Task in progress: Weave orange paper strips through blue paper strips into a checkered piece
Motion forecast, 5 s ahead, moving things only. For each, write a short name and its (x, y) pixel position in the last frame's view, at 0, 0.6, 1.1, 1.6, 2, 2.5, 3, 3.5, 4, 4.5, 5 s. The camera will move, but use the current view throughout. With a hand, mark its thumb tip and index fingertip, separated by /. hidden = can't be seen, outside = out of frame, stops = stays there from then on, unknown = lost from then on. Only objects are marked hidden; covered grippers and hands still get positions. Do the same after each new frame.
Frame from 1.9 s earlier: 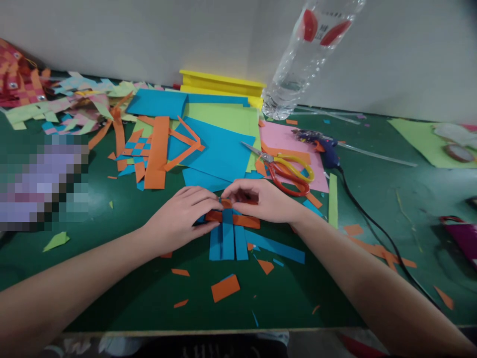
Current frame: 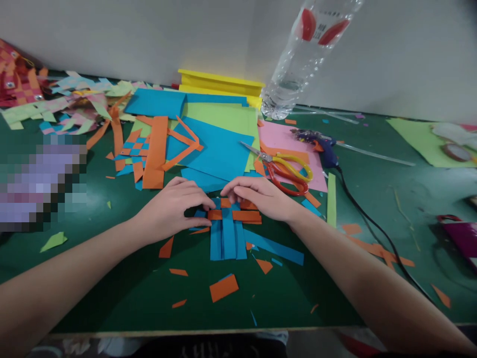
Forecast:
orange paper strip: (194, 146) (194, 146) (194, 146) (194, 146) (194, 146) (194, 146) (194, 146) (194, 146) (194, 146) (194, 147) (176, 199)
left hand: (213, 222)/(212, 211) (215, 220)/(211, 210) (214, 220)/(213, 206) (215, 218)/(215, 204) (217, 220)/(216, 214) (216, 218)/(217, 218) (165, 159)/(200, 190) (237, 289)/(260, 296) (185, 173)/(190, 163) (174, 162)/(182, 155) (172, 163)/(179, 174)
right hand: (232, 188)/(222, 197) (231, 188)/(222, 198) (231, 190)/(221, 198) (231, 191)/(221, 200) (231, 192)/(222, 200) (231, 191)/(221, 200) (229, 192)/(220, 200) (229, 194)/(221, 201) (239, 182)/(230, 192) (244, 186)/(236, 192) (238, 192)/(229, 196)

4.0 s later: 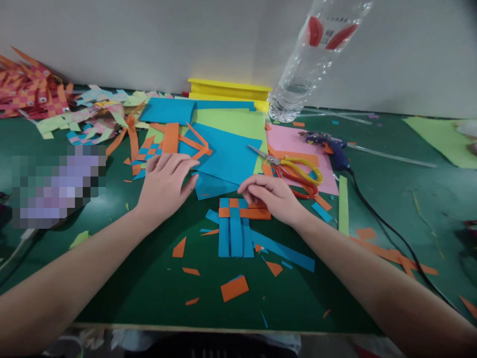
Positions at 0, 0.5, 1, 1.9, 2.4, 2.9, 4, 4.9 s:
orange paper strip: (203, 150) (205, 152) (188, 202) (188, 203) (195, 207) (204, 194) (178, 180) (164, 170)
left hand: (196, 178)/(201, 168) (186, 167)/(193, 160) (185, 168)/(190, 179) (183, 174)/(198, 185) (204, 178)/(210, 177) (203, 178)/(208, 164) (180, 174)/(155, 140) (165, 165)/(173, 166)
right hand: (248, 186)/(240, 195) (253, 189)/(245, 196) (248, 195)/(238, 200) (244, 203)/(235, 199) (232, 212)/(236, 202) (231, 215)/(231, 203) (242, 205)/(238, 195) (240, 211)/(239, 205)

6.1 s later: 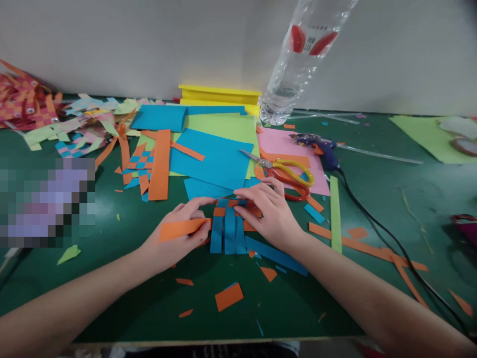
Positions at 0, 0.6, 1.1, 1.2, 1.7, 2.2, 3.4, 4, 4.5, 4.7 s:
orange paper strip: (240, 212) (234, 207) (215, 209) stops
left hand: (209, 220)/(215, 204) (204, 224)/(203, 215) (197, 221)/(200, 221) (197, 220)/(200, 222) (195, 217)/(200, 212) (194, 217)/(198, 208) (210, 230)/(206, 225) (209, 234)/(207, 229) (209, 232)/(211, 230) (208, 230)/(211, 228)
right hand: (237, 205)/(235, 196) (227, 224)/(222, 201) (223, 241)/(213, 208) (223, 237)/(214, 211) (215, 243)/(214, 230) (212, 250)/(211, 227) (214, 232)/(212, 227) (216, 226)/(213, 224) (218, 225)/(215, 220) (219, 224)/(222, 223)

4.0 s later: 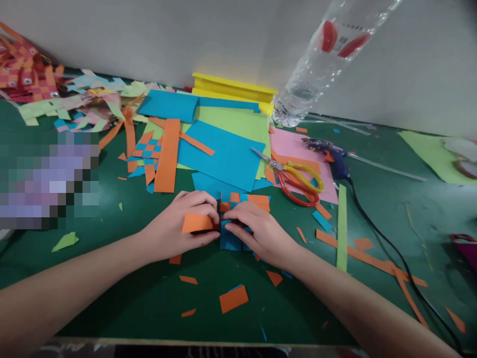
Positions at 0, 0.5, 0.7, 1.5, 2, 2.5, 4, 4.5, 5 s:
orange paper strip: (204, 223) (201, 228) (200, 227) (199, 224) (198, 226) (197, 230) (195, 226) (205, 223) (224, 215)
left hand: (218, 233)/(216, 228) (219, 232)/(220, 229) (219, 230)/(221, 227) (217, 224)/(217, 228) (216, 226)/(217, 229) (218, 228)/(222, 232) (215, 223)/(220, 224) (217, 228)/(222, 216) (220, 231)/(228, 206)
right hand: (226, 226)/(222, 223) (227, 225)/(224, 219) (229, 224)/(231, 224) (223, 243)/(225, 227) (225, 230)/(224, 227) (229, 222)/(226, 223) (236, 229)/(227, 227) (238, 222)/(227, 210) (245, 216)/(228, 208)

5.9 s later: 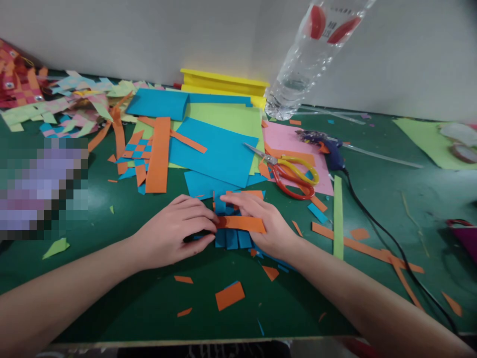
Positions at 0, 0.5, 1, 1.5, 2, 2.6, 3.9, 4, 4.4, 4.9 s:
orange paper strip: hidden (219, 206) (220, 206) (239, 203) stops
left hand: (212, 234)/(215, 235) (211, 231)/(211, 235) (209, 229)/(218, 231) (212, 242)/(226, 235) (213, 244)/(224, 237) (212, 245)/(228, 234) (214, 249)/(229, 235) stops
right hand: (242, 216)/(220, 202) (248, 217)/(224, 201) (247, 217)/(222, 207) (242, 217)/(241, 212) (243, 247)/(241, 221) (241, 232)/(242, 223) (240, 215)/(243, 223) (241, 217)/(242, 223) (247, 223)/(242, 218) (253, 233)/(247, 219)

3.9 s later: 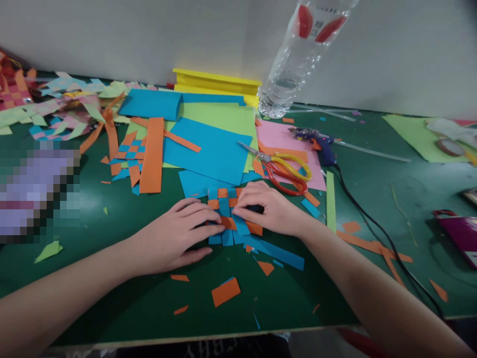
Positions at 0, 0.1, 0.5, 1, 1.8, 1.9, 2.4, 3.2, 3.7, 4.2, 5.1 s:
orange paper strip: (234, 225) (234, 225) (233, 224) (233, 223) (234, 224) (234, 224) (233, 222) (233, 218) (231, 218) stops
left hand: (209, 246)/(224, 232) (209, 245)/(224, 232) (209, 245)/(225, 231) (210, 247)/(227, 231) (211, 249)/(230, 237) (211, 252)/(232, 240) (211, 255)/(230, 242) (212, 249)/(230, 237) (208, 232)/(217, 233) (209, 239)/(216, 240) (212, 243)/(216, 240)
right hand: (234, 212)/(238, 220) (235, 214)/(236, 220) (241, 219)/(237, 214) (247, 229)/(241, 215) (251, 234)/(235, 193) (251, 236)/(233, 194) (251, 229)/(235, 193) (251, 228)/(236, 190) (248, 227)/(234, 188) (246, 224)/(243, 212) (243, 221)/(245, 216)

